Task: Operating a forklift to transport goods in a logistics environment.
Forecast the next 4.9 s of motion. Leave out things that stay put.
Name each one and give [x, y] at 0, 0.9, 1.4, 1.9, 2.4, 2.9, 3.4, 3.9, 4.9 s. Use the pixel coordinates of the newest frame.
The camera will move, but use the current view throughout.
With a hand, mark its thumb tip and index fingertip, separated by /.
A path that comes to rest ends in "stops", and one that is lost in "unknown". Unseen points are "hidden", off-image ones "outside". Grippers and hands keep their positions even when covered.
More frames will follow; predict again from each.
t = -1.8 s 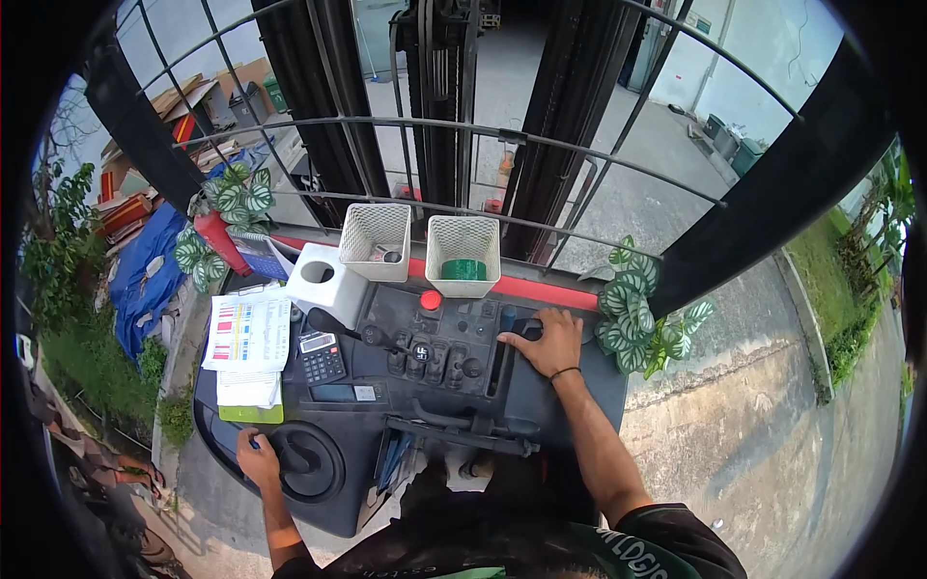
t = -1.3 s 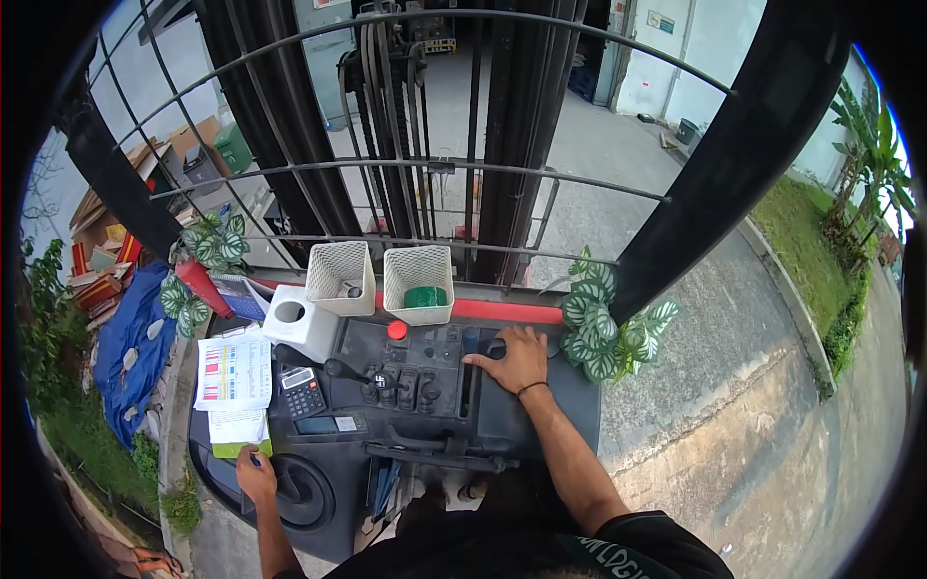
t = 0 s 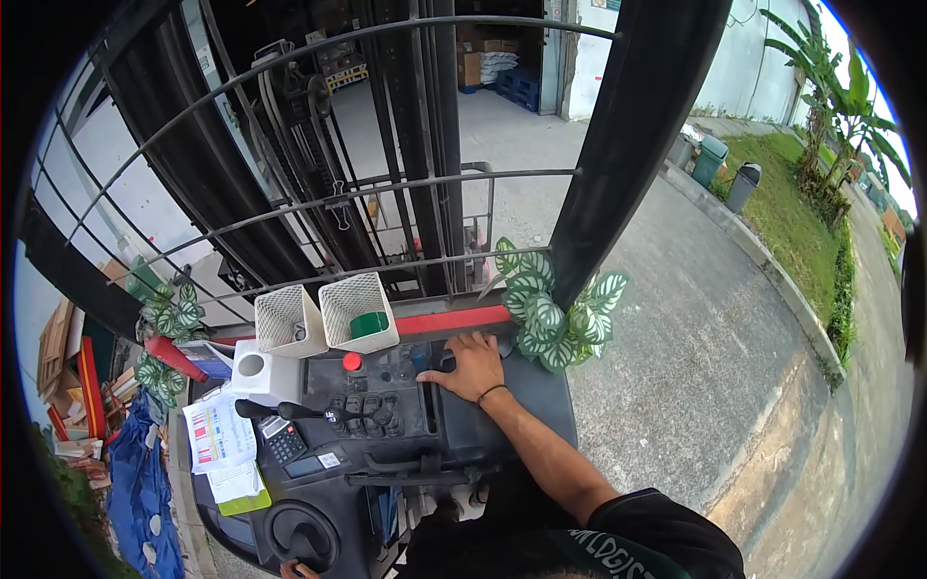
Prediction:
black throttle lever: [449, 362] [443, 361] [440, 363] [433, 371] [426, 377] [430, 388] [440, 365] [441, 372] [428, 390]
left hand: [298, 559]/[292, 560] [303, 552]/[300, 554] [323, 550]/[321, 552] [321, 552]/[317, 552] [320, 558]/[317, 558] [263, 551]/[262, 554] [266, 532]/[271, 542] [342, 537]/[337, 548] [263, 532]/[269, 545]
right hand: [422, 379]/[453, 348] [415, 376]/[444, 348] [414, 384]/[443, 351] [411, 395]/[438, 356] [408, 407]/[428, 358] [410, 412]/[428, 369] [422, 392]/[444, 350] [420, 402]/[440, 355] [409, 421]/[422, 367]

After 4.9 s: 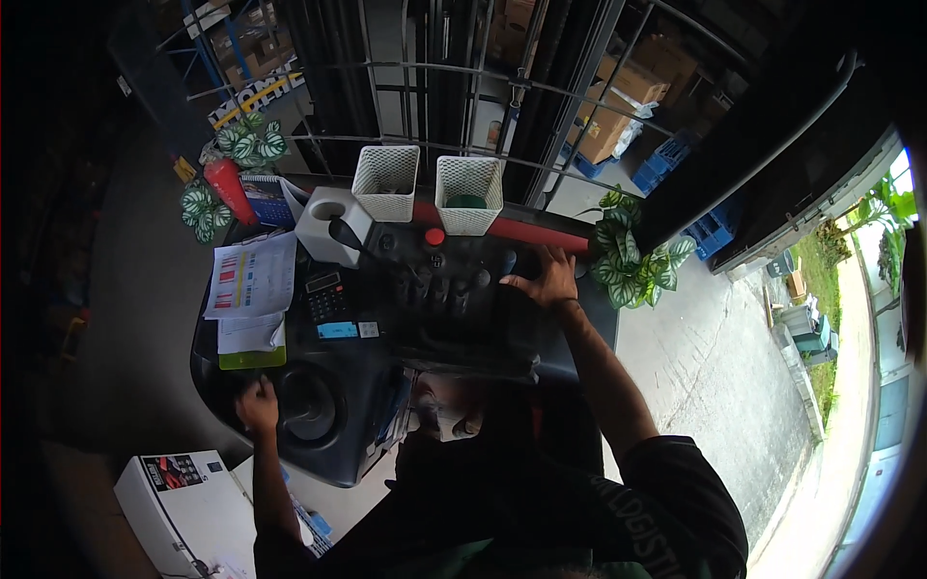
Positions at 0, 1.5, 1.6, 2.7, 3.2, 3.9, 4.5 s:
black steering wheel with knob: [304, 404] [288, 424] [284, 424] [297, 434] stops
long black lift lever: [343, 232] [343, 232] [343, 232] [343, 232] [356, 216] [342, 248] [339, 251]
black throttle lever: [530, 266] [512, 293] [506, 294] [527, 300] hidden hidden hidden
short black hydraulic lever: [482, 278] [482, 278] [482, 278] [482, 278] [488, 299] [483, 253] [480, 253]
left hand: [278, 386]/[278, 403] [274, 371]/[274, 389] [251, 374]/[255, 394] [236, 405]/[241, 412] [374, 235]/[345, 205] [401, 268]/[323, 244] [396, 297]/[327, 250]
right hand: [503, 290]/[529, 246] [487, 317]/[507, 271] [487, 317]/[507, 270] [504, 323]/[517, 280] [480, 319]/[487, 276] [472, 260]/[483, 245] [465, 260]/[480, 254]

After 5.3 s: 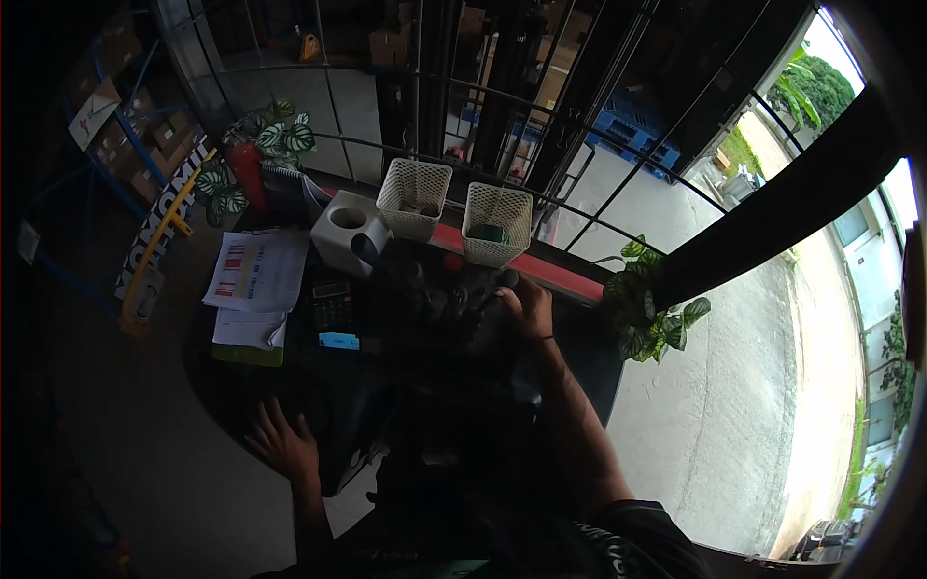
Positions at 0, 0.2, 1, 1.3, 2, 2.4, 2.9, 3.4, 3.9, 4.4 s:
black steering wheel with knob: [294, 413] [293, 412] [289, 408] [292, 423] [289, 442] [298, 433] [340, 430] stops
long black lift lever: [364, 249] [364, 249] [364, 249] [364, 249] [364, 249] [364, 249] [364, 249] [346, 260] [369, 273] [383, 280]
black throttle lever: hidden hidden hidden [521, 313] [539, 331] [544, 326] [539, 338] [538, 319] [551, 315] [558, 309]
short black hydraulic lever: [508, 279] [503, 279] [509, 273] [499, 324] [499, 324] [499, 324] [499, 324] [499, 324] hidden hidden
left hand: [294, 418]/[268, 400] [247, 366]/[244, 363] [327, 351]/[321, 348] [254, 365]/[248, 370] [289, 449]/[281, 461] [349, 437]/[333, 443] [356, 398]/[327, 364] [385, 274]/[366, 239] [447, 301]/[430, 244] [472, 322]/[461, 256]
right hand: [491, 289]/[504, 276] [486, 286]/[501, 278] [497, 282]/[510, 264] [490, 337]/[523, 288] [519, 341]/[542, 309] [524, 338]/[545, 303] [520, 352]/[533, 317] [524, 326]/[538, 298] [538, 319]/[550, 299] [546, 316]/[561, 293]

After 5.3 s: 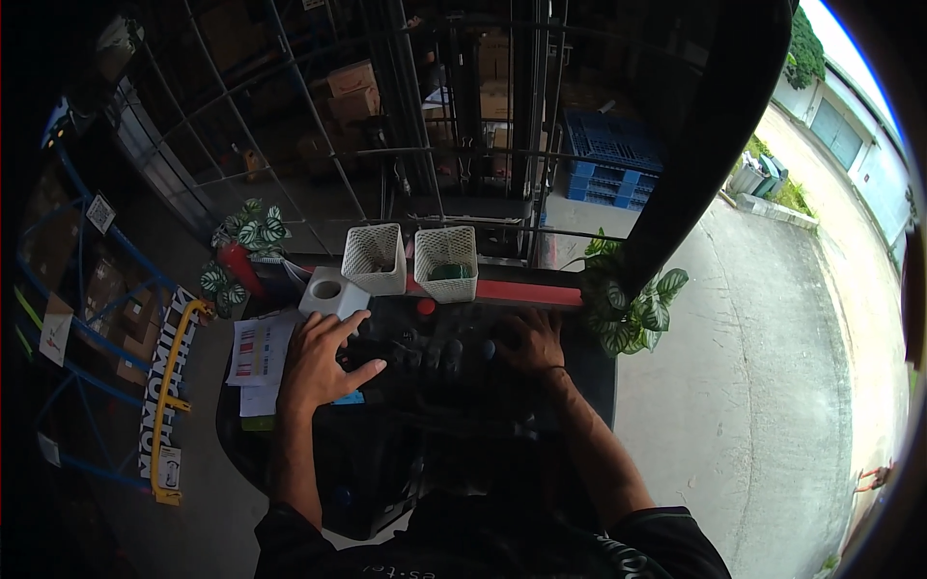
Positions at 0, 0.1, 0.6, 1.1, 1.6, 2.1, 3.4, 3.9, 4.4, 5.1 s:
long black lift lever: [350, 349] [349, 353] [347, 355] [342, 348] [339, 352] [338, 356] [345, 353] [349, 335] [354, 323] [358, 306]
left hand: [380, 367]/[361, 313] [379, 372]/[358, 316] [373, 370]/[352, 333] [367, 362]/[346, 366] [363, 366]/[342, 370] [363, 365]/[350, 324] [368, 369]/[353, 323] [383, 336]/[369, 294] [394, 309]/[362, 266] [406, 287]/[369, 238]
right hand: [498, 343]/[505, 321] [496, 345]/[504, 322] [493, 349]/[500, 325] [493, 351]/[501, 326] [490, 354]/[499, 330] [462, 345]/[457, 323] [450, 399]/[443, 382] [455, 412]/[445, 389] [472, 390]/[461, 368] [483, 379]/[470, 355]

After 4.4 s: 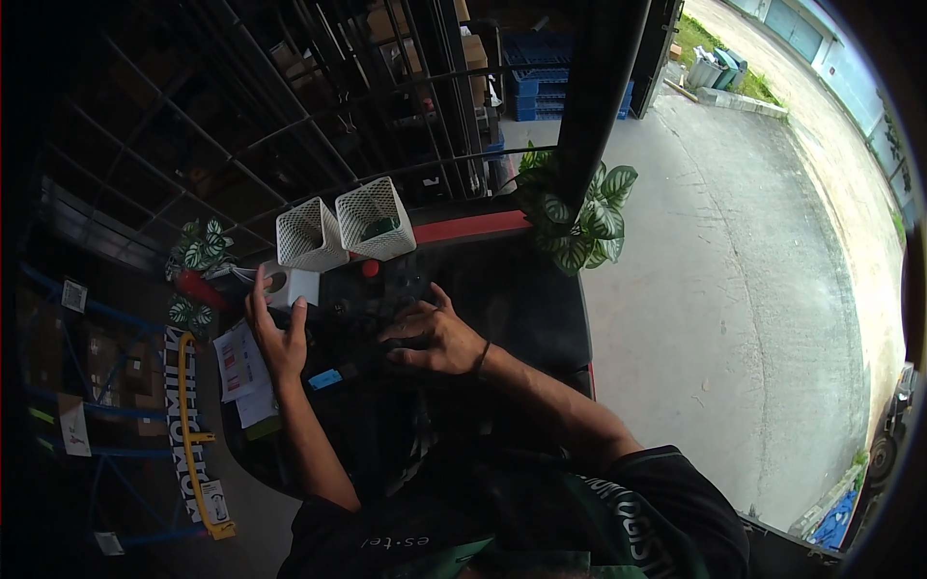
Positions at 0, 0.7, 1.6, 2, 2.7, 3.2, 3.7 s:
black steering wheel with knob: hidden hidden hidden hidden [307, 464] [313, 453] [343, 443]
long black lift lever: [287, 317] [291, 296] [302, 279] [297, 292] [273, 322] stops
black throttle lever: hidden hidden [501, 257] [489, 267] [441, 296] [448, 286] [486, 269]
pallet of cardboard boxes: [466, 65] [466, 65] [466, 65] [466, 65] [466, 65] [466, 65] [559, 101]
left hand: [300, 298]/[261, 266] [311, 271]/[264, 235] [335, 249]/[303, 214] [315, 249]/[286, 216] [265, 455]/[256, 457] [322, 409]/[319, 410] [398, 408]/[386, 407]
right hand: [397, 361]/[384, 339] [403, 348]/[388, 324] [489, 279]/[499, 237] [477, 290]/[486, 243] [421, 328]/[434, 273] [431, 317]/[443, 260] [473, 295]/[486, 244]

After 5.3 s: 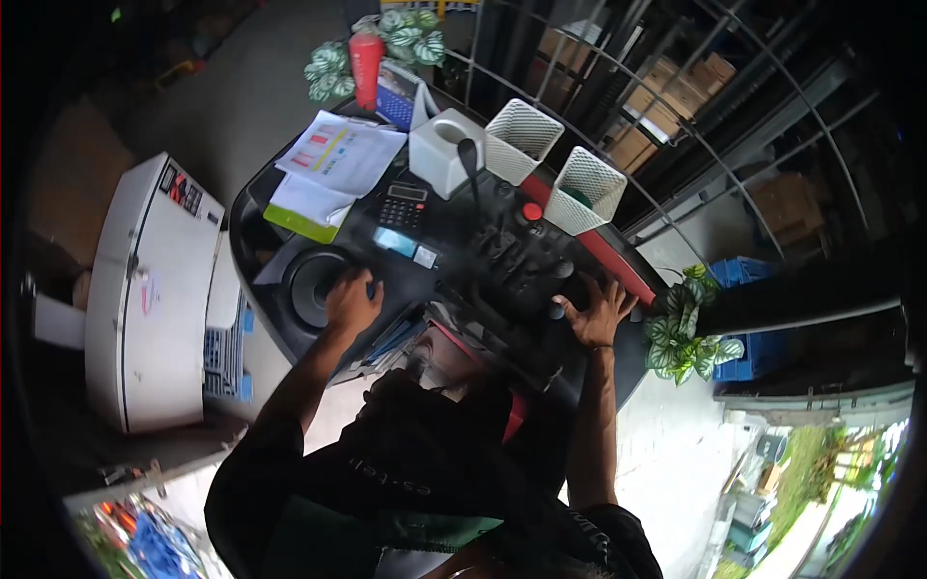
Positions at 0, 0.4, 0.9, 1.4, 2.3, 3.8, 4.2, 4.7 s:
black steering wheel with knob: [324, 287] [311, 299] [310, 291] [320, 284] [325, 275] [348, 268] [346, 274] [358, 270]
black throttle lever: [578, 295] [564, 298] [565, 295] [576, 283] [581, 274] [599, 271] [608, 270] [617, 261]
left hand: [375, 284]/[365, 282] [349, 240]/[340, 247] [326, 225]/[319, 232] [286, 238]/[282, 251] [300, 218]/[293, 233] [386, 289]/[376, 300] [333, 300]/[324, 309] [367, 203]/[354, 214]
right hand: [547, 300]/[579, 276] [540, 304]/[572, 276] [541, 299]/[569, 274] [548, 286]/[580, 265] [556, 280]/[588, 257] [569, 285]/[603, 252] [578, 281]/[614, 249] [592, 270]/[628, 248]

